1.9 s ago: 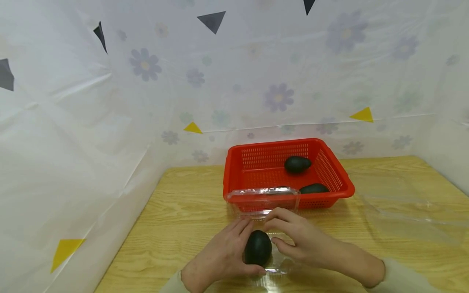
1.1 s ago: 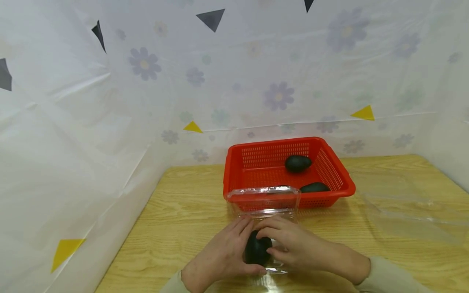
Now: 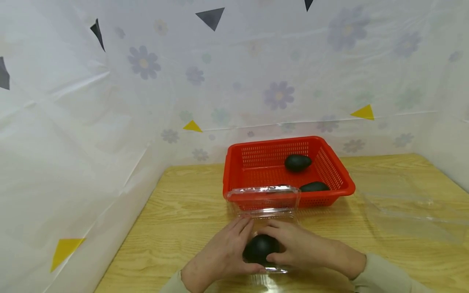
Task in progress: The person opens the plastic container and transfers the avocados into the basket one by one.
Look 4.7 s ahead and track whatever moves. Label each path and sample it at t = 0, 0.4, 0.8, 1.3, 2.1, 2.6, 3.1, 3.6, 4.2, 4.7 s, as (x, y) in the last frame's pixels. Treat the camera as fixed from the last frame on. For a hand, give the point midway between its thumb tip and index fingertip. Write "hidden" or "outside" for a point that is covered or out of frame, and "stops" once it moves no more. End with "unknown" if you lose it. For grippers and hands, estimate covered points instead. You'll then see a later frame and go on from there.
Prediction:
dark green avocado: (262, 249) (262, 251) (264, 251) (269, 246) (279, 232) (288, 231) (297, 227) (311, 219) (326, 208) (326, 188)
right hand: (263, 247) (261, 252) (263, 251) (267, 244) (275, 232) (283, 230) (293, 224) (306, 217) (323, 205) (324, 185)

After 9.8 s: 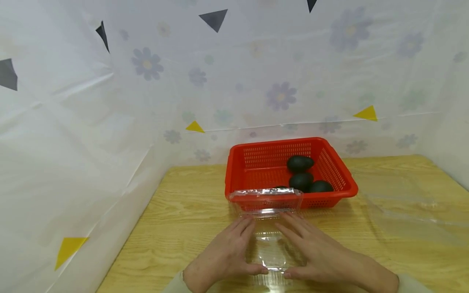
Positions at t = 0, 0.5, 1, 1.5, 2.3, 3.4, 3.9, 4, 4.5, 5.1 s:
clear plastic clamshell container: (269, 230) (261, 231) (247, 232) (235, 234) (217, 233) (199, 228) (196, 222) (197, 222) (199, 222) (203, 219)
left hand: (264, 244) (258, 245) (244, 247) (234, 250) (214, 249) (194, 247) (191, 243) (191, 241) (188, 235) unknown
right hand: (281, 247) (273, 248) (261, 251) (251, 254) (232, 253) unknown

